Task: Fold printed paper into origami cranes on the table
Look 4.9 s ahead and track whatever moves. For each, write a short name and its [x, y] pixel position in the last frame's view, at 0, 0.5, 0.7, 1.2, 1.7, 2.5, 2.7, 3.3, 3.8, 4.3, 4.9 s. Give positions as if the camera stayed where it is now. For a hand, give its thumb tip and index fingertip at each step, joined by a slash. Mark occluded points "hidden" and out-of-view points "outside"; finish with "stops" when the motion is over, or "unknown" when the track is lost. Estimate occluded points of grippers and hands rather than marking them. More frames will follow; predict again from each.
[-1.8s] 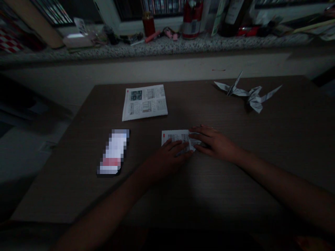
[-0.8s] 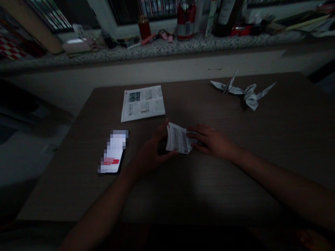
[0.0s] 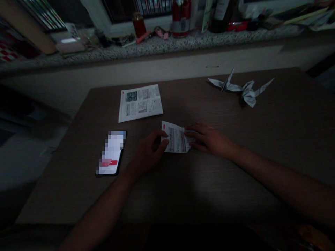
left hand: [167, 140]/[166, 137] [166, 140]/[166, 137] [165, 140]/[165, 137] [166, 143]/[164, 138] [167, 144]/[167, 136] [176, 160]/[187, 153] [176, 160]/[187, 153] [177, 160]/[188, 152] [176, 160]/[188, 151] [161, 137]/[161, 126] [165, 140]/[167, 128]

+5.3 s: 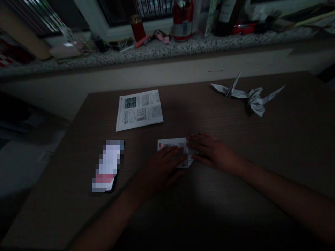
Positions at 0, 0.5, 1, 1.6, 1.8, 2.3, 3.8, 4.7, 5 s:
left hand: [181, 172]/[188, 157] [183, 172]/[188, 157] [180, 178]/[190, 166] [184, 178]/[193, 163] [184, 178]/[193, 162] [185, 177]/[194, 162] [190, 181]/[197, 164] stops
right hand: [193, 157]/[186, 146] [194, 157]/[186, 146] [194, 156]/[186, 146] [194, 156]/[186, 145] [194, 155]/[186, 144] [203, 173]/[193, 161] [215, 145]/[214, 144] [198, 130]/[199, 132] [198, 121]/[198, 123]

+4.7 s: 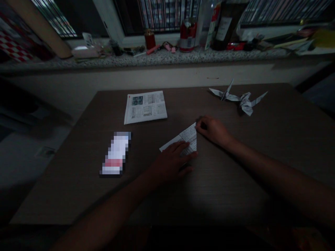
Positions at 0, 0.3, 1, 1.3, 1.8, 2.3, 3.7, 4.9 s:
printed paper being folded: [185, 139] [185, 139] [185, 139] [185, 139] [185, 140] [181, 141] [177, 137] [191, 145]
left hand: [193, 169]/[197, 154] [192, 169]/[197, 154] [191, 166]/[193, 150] [191, 166]/[193, 150] [189, 165]/[193, 150] [186, 162]/[188, 151] [182, 152]/[183, 150] [177, 149]/[177, 144]
right hand: [197, 126]/[198, 128] [197, 119]/[197, 121] [196, 140]/[198, 140] [196, 152]/[198, 151] [198, 154]/[199, 154] [204, 145]/[200, 142] [206, 148]/[201, 146] [203, 137]/[201, 138]

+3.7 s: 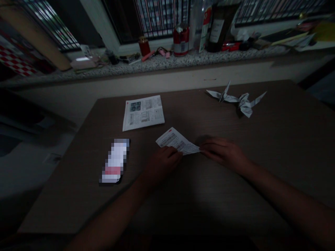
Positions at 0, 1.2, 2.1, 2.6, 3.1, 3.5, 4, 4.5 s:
printed paper being folded: [175, 142] [190, 150] [189, 145] [189, 145] [186, 145] [183, 144] stops
left hand: [180, 158]/[182, 155] [176, 154]/[175, 149] [181, 162]/[186, 151] [183, 166]/[188, 156] [185, 171]/[191, 160] stops
right hand: [204, 153]/[199, 151] [202, 142]/[200, 142] [209, 162]/[200, 151] [210, 151]/[205, 150] [200, 141]/[199, 142] [189, 137]/[188, 137] stops

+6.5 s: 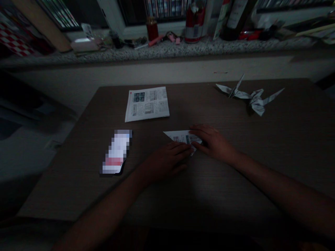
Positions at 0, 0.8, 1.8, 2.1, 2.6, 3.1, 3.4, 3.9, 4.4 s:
right hand: [194, 143]/[188, 133] [193, 143]/[188, 134] [193, 143]/[188, 134] [197, 147]/[197, 146] [196, 150]/[198, 152] [199, 146]/[201, 149] [207, 134]/[208, 136] [216, 123]/[219, 126] [197, 148]/[199, 149]

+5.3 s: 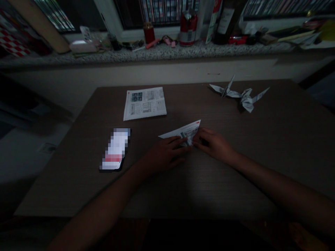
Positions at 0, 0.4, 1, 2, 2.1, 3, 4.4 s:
printed paper being folded: [185, 133] [185, 134] [185, 135] [185, 135] [185, 135] [183, 133] [191, 138]
left hand: [184, 160]/[191, 148] [184, 160]/[192, 148] [184, 160]/[192, 149] [183, 160]/[192, 150] [184, 160]/[192, 151] [183, 154]/[185, 139] [187, 148]/[190, 139]
right hand: [195, 143]/[195, 143] [199, 131]/[201, 132] [202, 117]/[202, 118] [195, 132]/[191, 115] [196, 130]/[192, 114] [200, 149]/[191, 137] [200, 146]/[193, 137]

